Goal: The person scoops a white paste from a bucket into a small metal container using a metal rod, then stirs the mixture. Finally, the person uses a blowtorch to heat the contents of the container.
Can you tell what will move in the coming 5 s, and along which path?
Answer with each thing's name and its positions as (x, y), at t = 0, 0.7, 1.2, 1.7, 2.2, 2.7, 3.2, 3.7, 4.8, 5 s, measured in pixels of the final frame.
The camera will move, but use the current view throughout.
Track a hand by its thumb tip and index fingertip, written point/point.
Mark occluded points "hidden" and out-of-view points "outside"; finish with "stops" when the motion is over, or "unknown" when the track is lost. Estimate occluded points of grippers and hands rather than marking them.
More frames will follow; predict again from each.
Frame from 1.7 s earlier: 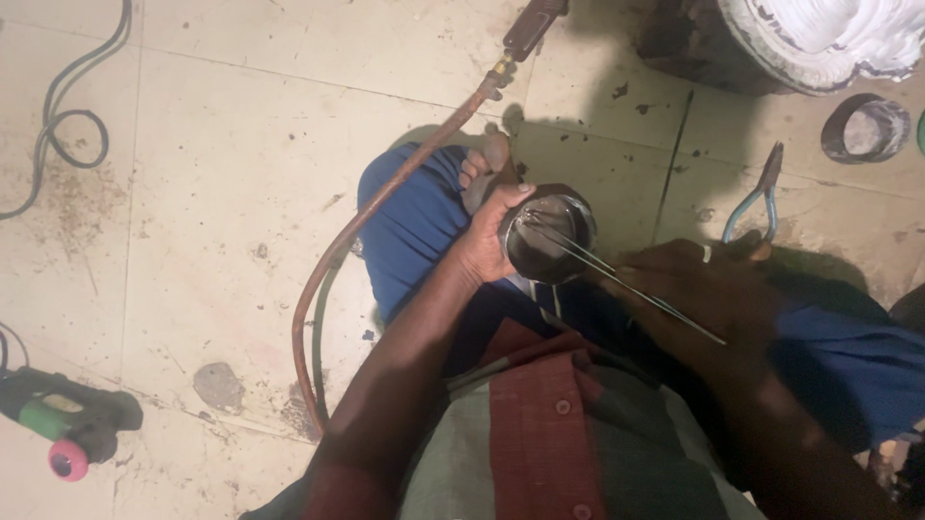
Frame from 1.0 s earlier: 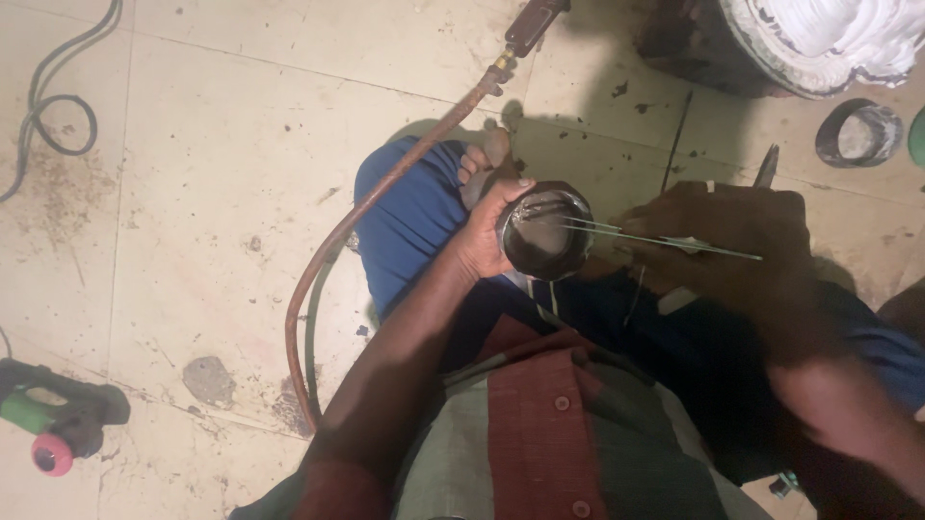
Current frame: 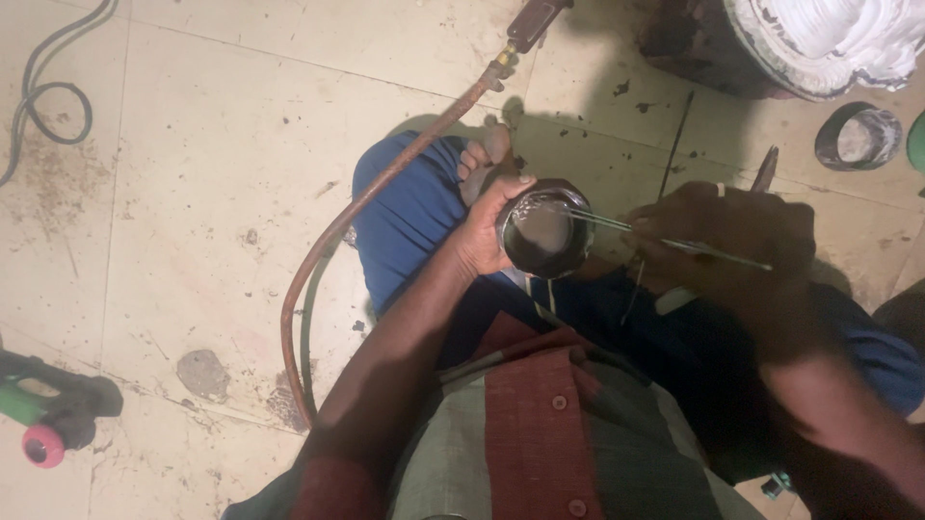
small dark round metal container: (545, 228) (546, 229) (546, 227) (545, 228) (547, 226) (546, 228) (530, 232) (510, 233) stops
long thin metal tweezers: (655, 238) (655, 247) (650, 263) (646, 265) (653, 265) (637, 266) (733, 181) (814, 109) (822, 110) (822, 111)
left hand: (524, 177)/(566, 200) (527, 175)/(568, 199) (526, 175)/(568, 197) (524, 175)/(565, 201) (524, 175)/(564, 197) (525, 176)/(563, 201) (509, 181)/(553, 195) (495, 178)/(546, 174) (497, 176)/(549, 172) (496, 176)/(552, 183)
right hand: (644, 243)/(646, 221) (631, 257)/(634, 233) (637, 269)/(642, 248) (637, 274)/(639, 256) (637, 269)/(641, 249) (628, 273)/(630, 257) (836, 227)/(844, 223) (829, 145)/(817, 139) (828, 138)/(825, 139) (848, 142)/(850, 133)

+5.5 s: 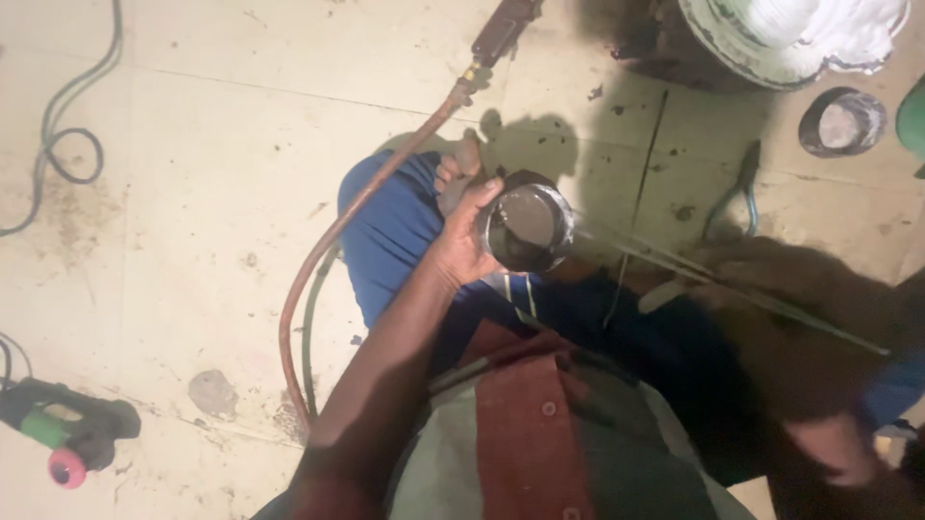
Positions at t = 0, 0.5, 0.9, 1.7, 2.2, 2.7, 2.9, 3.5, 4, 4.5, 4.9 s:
long thin metal tweezers: (730, 287) (600, 296) (601, 285) (879, 144) (762, 68) (791, 84) (785, 97) (775, 92) (780, 93) (648, 290) (607, 285)
left hand: (492, 184)/(543, 191) (496, 191)/(546, 189) (497, 189)/(540, 193) (492, 188)/(543, 193) (500, 193)/(556, 197) (499, 188)/(560, 203) (498, 190)/(562, 204) (500, 191)/(560, 207) (499, 190)/(558, 207) (503, 189)/(544, 198) (500, 191)/(541, 200)
right hand: (714, 276)/(720, 268) (587, 295)/(599, 282) (590, 283)/(594, 266) (869, 143)/(881, 144) (777, 104)/(764, 86) (793, 108)/(790, 96) (787, 110)/(782, 105) (775, 105)/(774, 104) (777, 100)/(776, 99) (641, 288)/(649, 279) (589, 279)/(605, 269)

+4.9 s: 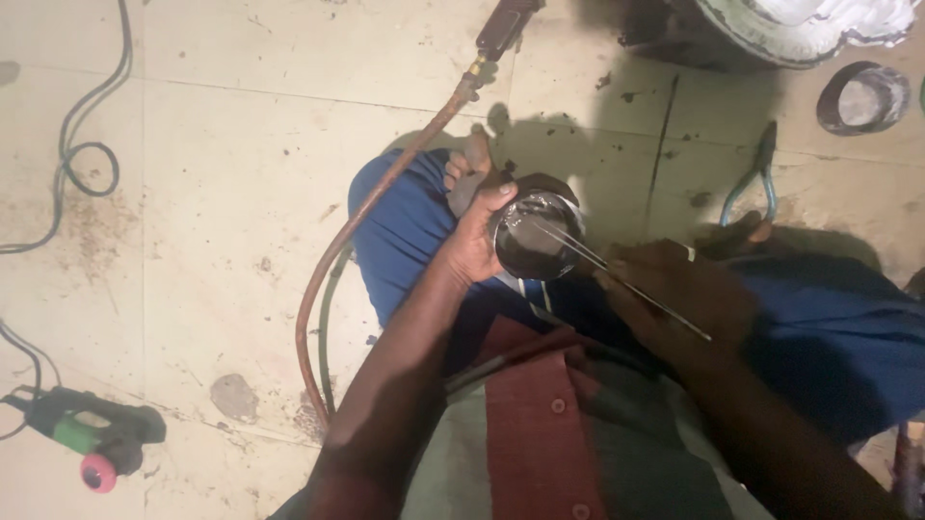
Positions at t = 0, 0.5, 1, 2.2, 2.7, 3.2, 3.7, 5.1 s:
long thin metal tweezers: (619, 279) (611, 280) (681, 299) (810, 81) (806, 84) (803, 84) (913, 84) (604, 283)
left hand: (507, 186)/(549, 194) (507, 187)/(556, 199) (502, 187)/(548, 196) (501, 189)/(558, 199) (501, 189)/(556, 201) (500, 190)/(554, 200) (500, 188)/(553, 196) (500, 213)/(549, 181)
right hand: (600, 273)/(615, 262) (592, 274)/(604, 263) (655, 284)/(655, 286) (825, 98)/(809, 98) (819, 102)/(804, 99) (826, 109)/(802, 103) (908, 102)/(912, 89) (595, 278)/(603, 271)

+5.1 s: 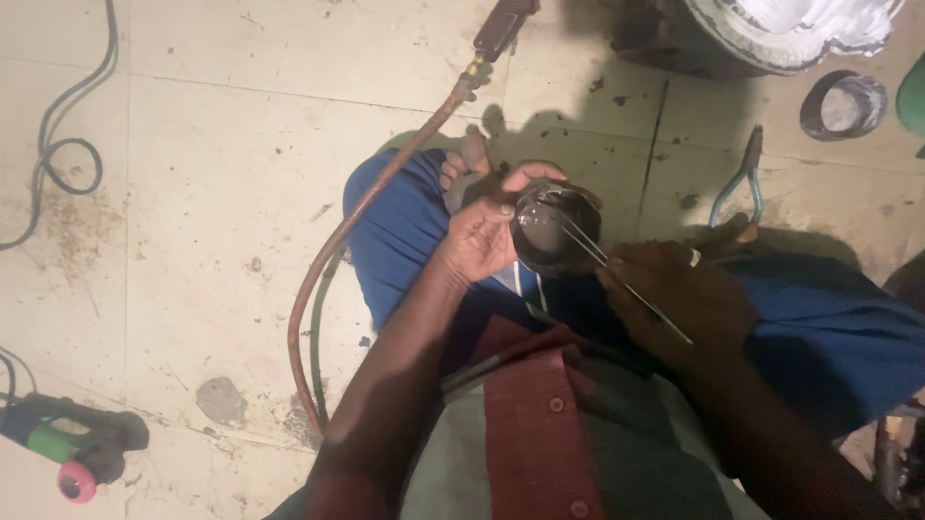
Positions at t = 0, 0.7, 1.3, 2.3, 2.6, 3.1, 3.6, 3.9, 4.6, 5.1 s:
long thin metal tweezers: (614, 274) (639, 287) (625, 272) (617, 277) (631, 269) (623, 269) (634, 272) (626, 269) (633, 275) (618, 272)
left hand: (509, 208)/(557, 177) (514, 238)/(546, 164) (513, 237)/(543, 163) (514, 239)/(547, 163) (518, 241)/(545, 163) stops
right hand: (605, 271)/(613, 263) (626, 293)/(637, 282) (611, 271)/(620, 254) (598, 278)/(608, 260) (615, 260)/(626, 250) (610, 271)/(619, 261) (619, 268)/(629, 259) (615, 275)/(623, 263) (621, 269)/(632, 261) (605, 275)/(614, 266)

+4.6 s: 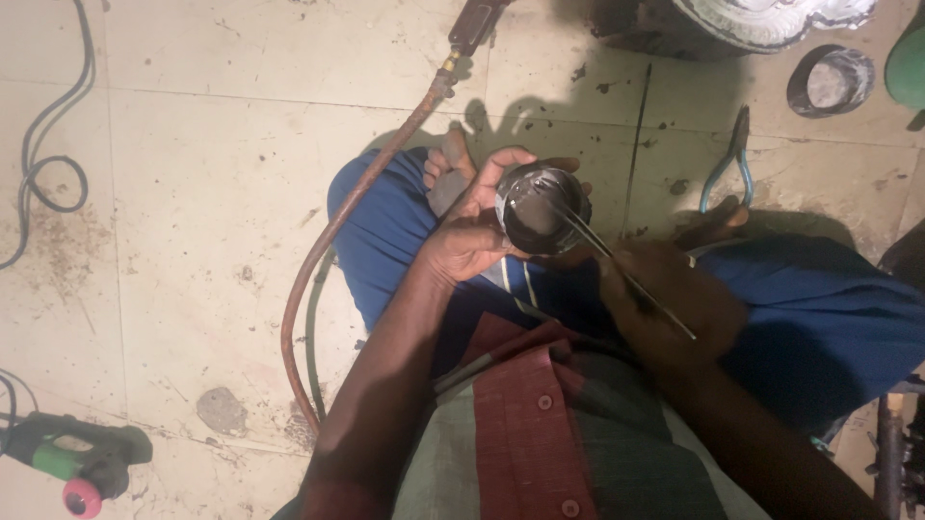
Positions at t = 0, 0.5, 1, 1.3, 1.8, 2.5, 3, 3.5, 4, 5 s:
long thin metal tweezers: (619, 266) (605, 264) (609, 268) (596, 274) (605, 270) (610, 274) (615, 272) (628, 261) (628, 251) (643, 254)
left hand: (504, 236)/(532, 154) (506, 236)/(532, 155) (509, 238)/(534, 155) (508, 239)/(533, 158) (505, 236)/(533, 155) (506, 236)/(535, 156) (509, 244)/(534, 154) (495, 238)/(547, 161) (485, 232)/(551, 165) (484, 234)/(550, 168)
right hand: (607, 260)/(617, 252) (591, 267)/(600, 257) (592, 263)/(598, 255) (579, 278)/(585, 260) (592, 272)/(588, 255) (592, 277)/(601, 260) (596, 271)/(609, 258) (609, 260)/(621, 248) (612, 249)/(619, 236) (638, 266)/(639, 254)

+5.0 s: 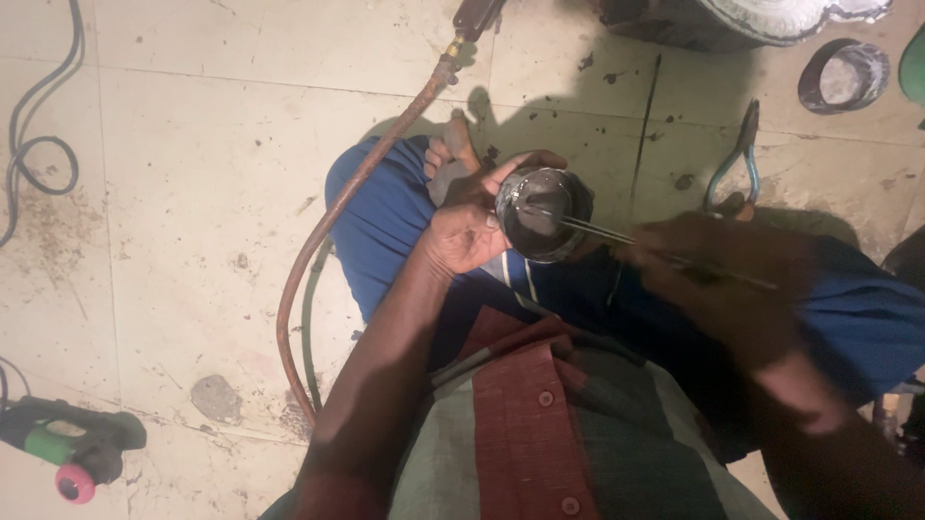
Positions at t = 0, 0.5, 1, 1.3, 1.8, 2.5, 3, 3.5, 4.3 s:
long thin metal tweezers: (650, 248) (893, 108) (776, 53) (773, 56) (770, 58) (685, 191) (625, 285) (618, 272) (631, 258)
right hand: (645, 261)/(646, 249) (889, 107)/outside (776, 103)/(775, 66) (769, 92)/(776, 59) (764, 80)/(770, 69) (733, 230)/(734, 229) (603, 287)/(617, 271) (597, 270)/(609, 255) (611, 252)/(622, 236)

